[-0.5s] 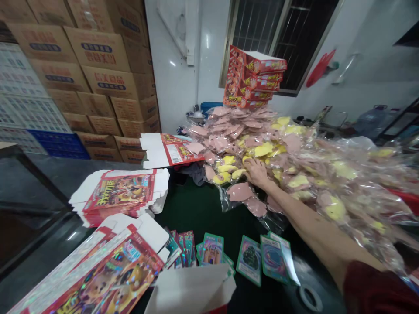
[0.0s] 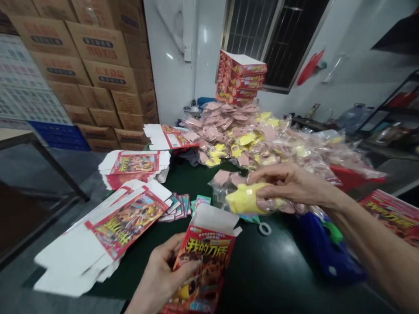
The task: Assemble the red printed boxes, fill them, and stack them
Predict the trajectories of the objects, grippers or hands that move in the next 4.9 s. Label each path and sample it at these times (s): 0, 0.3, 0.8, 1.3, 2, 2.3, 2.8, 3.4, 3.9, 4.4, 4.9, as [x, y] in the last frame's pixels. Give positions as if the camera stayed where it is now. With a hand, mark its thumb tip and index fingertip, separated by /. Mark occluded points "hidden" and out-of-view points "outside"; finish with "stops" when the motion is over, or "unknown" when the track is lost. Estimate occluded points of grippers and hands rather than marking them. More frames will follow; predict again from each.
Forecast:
red printed box: [203, 264] [208, 287] [226, 289] [200, 271] [197, 283] [207, 285] [213, 287] [195, 279] [180, 270] [190, 298] [192, 299]
bagged yellow toy: [252, 199] [265, 232] [254, 273] [208, 285] [202, 307] [210, 307] [219, 303] [185, 284] [174, 276] [179, 305] [180, 306]
printed trading cards: hidden hidden hidden hidden hidden hidden hidden [261, 223] [246, 207] [248, 212] [229, 212]
left hand: [201, 260]/[201, 243] [206, 295]/[206, 263] outside/[224, 273] [204, 290]/[197, 260] outside/[206, 277] outside/[211, 283] outside/[218, 299] [199, 293]/[193, 280] [185, 287]/[177, 268] [192, 308]/[190, 278] [189, 310]/[188, 281]
right hand: [255, 192]/[247, 187] [260, 219]/[250, 210] [269, 261]/[265, 279] [224, 292]/[222, 280] [233, 301]/[199, 295] outside [243, 312]/[227, 310] [288, 254]/[282, 243] [248, 218]/[246, 218] [248, 219]/[249, 225] [230, 209]/[216, 207]

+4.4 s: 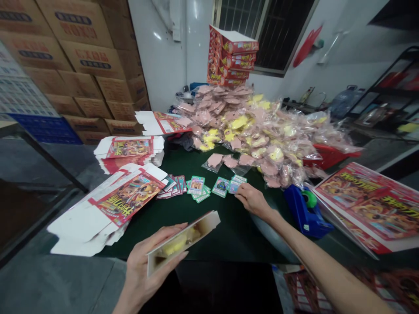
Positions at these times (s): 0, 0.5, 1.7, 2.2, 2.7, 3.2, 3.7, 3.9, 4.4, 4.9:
red printed box: [183, 242] [185, 244] [180, 235] [199, 231] [200, 235] [195, 229] [198, 222] [200, 221] [197, 226] [196, 229]
bagged yellow toy: [174, 247] [175, 249] [176, 237] hidden hidden hidden hidden hidden hidden hidden
printed trading cards: [237, 186] [220, 186] [223, 182] [244, 204] [196, 231] [200, 220] [201, 213] [205, 213] hidden hidden
left hand: [185, 249]/[183, 229] [183, 252]/[181, 231] [182, 242]/[178, 226] [199, 244]/[194, 228] [201, 251]/[195, 223] [190, 239]/[161, 217] [177, 218]/[182, 212] [181, 212]/[171, 194] [172, 224]/[178, 218] [180, 218]/[188, 213]
right hand: [237, 192]/[238, 197] [220, 183]/[208, 182] [223, 179]/[223, 182] [255, 203]/[247, 198] [234, 251]/[211, 243] [214, 232]/[217, 210] [220, 217]/[212, 207] [222, 219]/[227, 204] [225, 214]/[224, 206] [219, 216]/[215, 211]

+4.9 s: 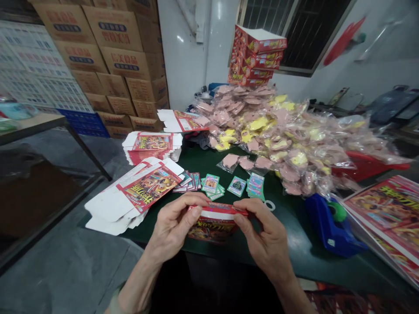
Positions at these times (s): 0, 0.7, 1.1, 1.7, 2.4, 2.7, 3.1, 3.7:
red printed box: [213, 222] [212, 223] [212, 220] [215, 214] [224, 213] [225, 214] [229, 216] [232, 225]
left hand: [199, 210]/[206, 206] [194, 214]/[204, 213] [207, 236]/[201, 203] [209, 217]/[205, 210] [221, 219]/[219, 210] [221, 217]/[218, 209] [221, 221]/[222, 216] [226, 230]/[235, 218]
right hand: [238, 214]/[233, 208] [236, 225]/[226, 216] [231, 235]/[234, 213] [327, 222]/[320, 217] [362, 233]/[355, 231] [355, 238]/[356, 237] [290, 251]/[289, 265] [236, 227]/[234, 243]

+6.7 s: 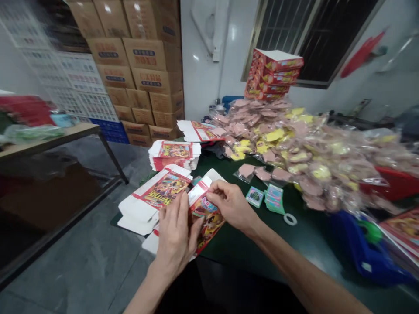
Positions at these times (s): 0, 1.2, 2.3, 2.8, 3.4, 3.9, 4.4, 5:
red printed box: [196, 218] [243, 214] [263, 219] [265, 225] [258, 219] [251, 220] [252, 222] [246, 221]
left hand: [199, 218]/[189, 194] [231, 220]/[214, 190] [239, 210]/[248, 211] [245, 213]/[254, 211] [238, 221]/[248, 212] [241, 220]/[234, 203] [244, 221]/[237, 203] [239, 217]/[230, 199]
right hand: [209, 192]/[212, 198] [260, 222]/[266, 203] [279, 220]/[276, 211] [279, 219]/[273, 213] [275, 230]/[280, 210] [405, 260]/[401, 269] [392, 246]/[390, 249] [395, 265]/[394, 264]

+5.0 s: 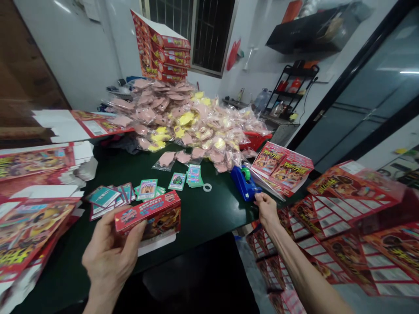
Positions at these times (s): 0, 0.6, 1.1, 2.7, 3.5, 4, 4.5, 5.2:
red printed box: [149, 222] [152, 222] [149, 225] [93, 256] [122, 241] [141, 231] [140, 238] [140, 244]
bagged pale yellow and pink toy: hidden hidden hidden hidden [190, 149] [175, 142] [167, 184] [108, 191]
left hand: [143, 221]/[126, 207] [142, 223]/[123, 209] [141, 226]/[128, 212] [102, 255]/[90, 258] unknown
right hand: [256, 190]/[256, 189] [185, 222]/[193, 197] [151, 212]/[175, 186] [191, 187]/[191, 177] [183, 148]/[185, 146] [172, 147]/[174, 142] [167, 179]/[168, 183] [132, 178]/[113, 158]

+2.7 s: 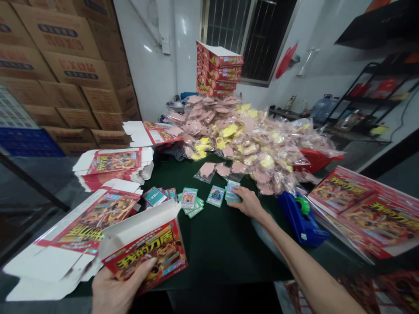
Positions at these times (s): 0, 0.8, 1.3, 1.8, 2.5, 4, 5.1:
red printed box: [145, 253] [169, 250] [186, 247] [185, 255] [187, 266] [181, 274] [95, 300]
bagged pale yellow and pink toy: hidden [233, 162] [231, 162] [218, 206] [178, 216] hidden hidden
right hand: [230, 203]/[231, 192] [225, 160]/[227, 157] [230, 169]/[228, 161] [218, 201]/[219, 204] [198, 205]/[188, 186] [181, 288]/[169, 286] [187, 209]/[187, 211]

